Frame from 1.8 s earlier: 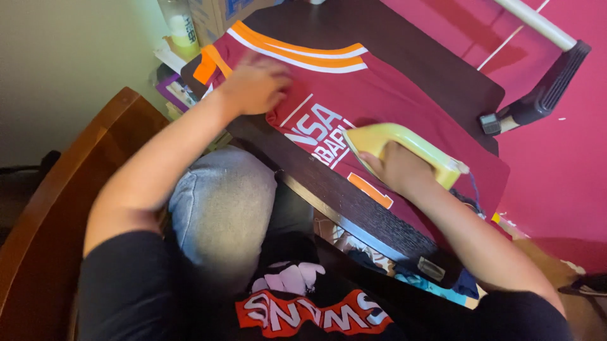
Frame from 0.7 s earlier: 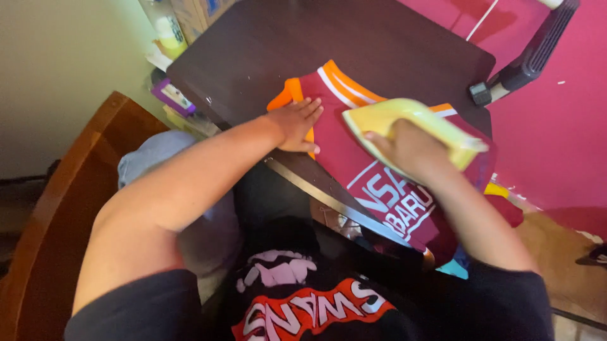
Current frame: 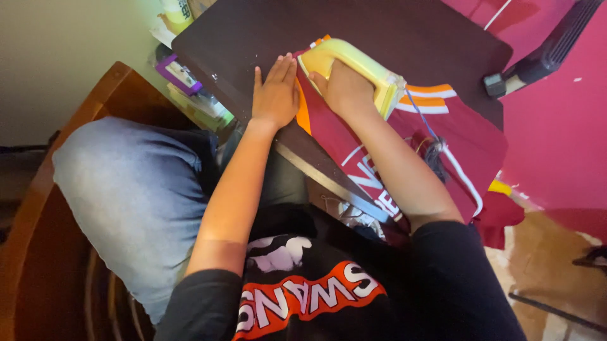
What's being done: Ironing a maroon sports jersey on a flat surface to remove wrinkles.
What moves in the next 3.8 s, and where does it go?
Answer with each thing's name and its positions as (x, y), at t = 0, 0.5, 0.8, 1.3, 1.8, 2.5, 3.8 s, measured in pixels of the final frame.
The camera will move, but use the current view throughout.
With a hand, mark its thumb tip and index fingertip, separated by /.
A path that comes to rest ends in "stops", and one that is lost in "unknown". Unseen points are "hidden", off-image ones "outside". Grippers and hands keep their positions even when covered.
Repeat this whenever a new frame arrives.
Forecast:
yellow clothes iron: (351, 76) (339, 116) (292, 76) (275, 60) (305, 81) (362, 98) (360, 105)
maroon sports jersey: (408, 147) (373, 140) (361, 131) stops
left hand: (296, 84)/(293, 60) (225, 79)/(227, 52) (221, 80)/(219, 53) (214, 74)/(211, 52) (213, 67)/(205, 41) (235, 218)/(237, 214) (260, 121)/(245, 96)
right hand: (310, 72)/(334, 69) (293, 122)/(321, 118) (258, 83)/(283, 75) (237, 71)/(256, 52) (266, 98)/(292, 83) (317, 107)/(348, 108) (324, 127)/(343, 104)

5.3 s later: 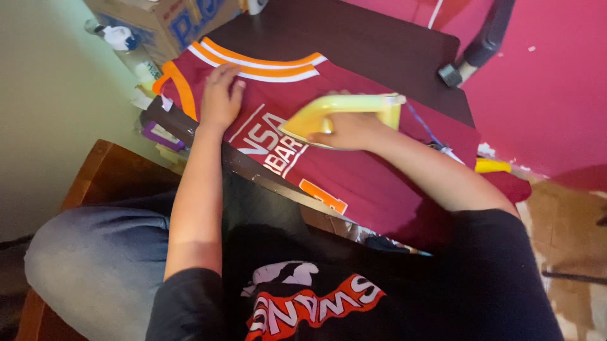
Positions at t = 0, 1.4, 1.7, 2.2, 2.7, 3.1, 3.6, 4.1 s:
yellow clothes iron: (344, 118) (306, 122) (303, 128) (302, 123) (344, 89) (333, 104) (314, 139) (309, 114)
left hand: (240, 83)/(238, 70) (215, 129)/(212, 121) (211, 130)/(213, 120) (212, 130)/(214, 120) (212, 130)/(214, 120) (211, 130)/(212, 120) (212, 131)/(215, 123) (227, 108)/(226, 94)
right hand: (310, 141)/(322, 116) (286, 159)/(285, 132) (279, 159)/(284, 137) (276, 150)/(287, 130) (300, 102)/(327, 97) (299, 126)/(324, 115) (290, 174)/(281, 150) (276, 133)/(307, 127)

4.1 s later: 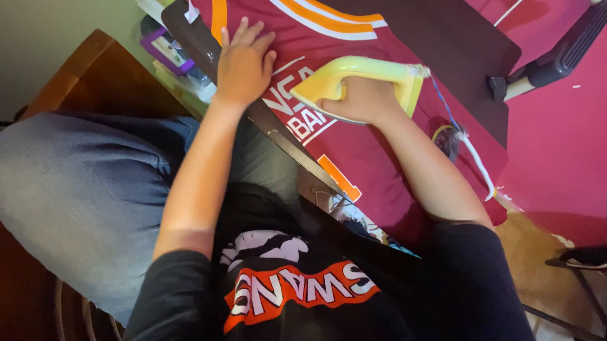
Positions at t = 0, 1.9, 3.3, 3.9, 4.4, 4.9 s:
yellow clothes iron: (360, 87) (354, 88) (443, 162) (467, 107) (393, 121) (460, 230)
maroon sports jersey: (360, 114) (360, 114) (360, 114) (360, 114) (343, 107) hidden
left hand: (269, 50)/(272, 33) outside (274, 45)/(274, 21) (315, 88)/(308, 61) (340, 52)/(328, 24) unknown
right hand: (317, 97)/(351, 101) (338, 135)/(315, 101) (411, 190)/(400, 155) (416, 98)/(451, 118) (349, 137)/(357, 106) (430, 267)/(408, 233)

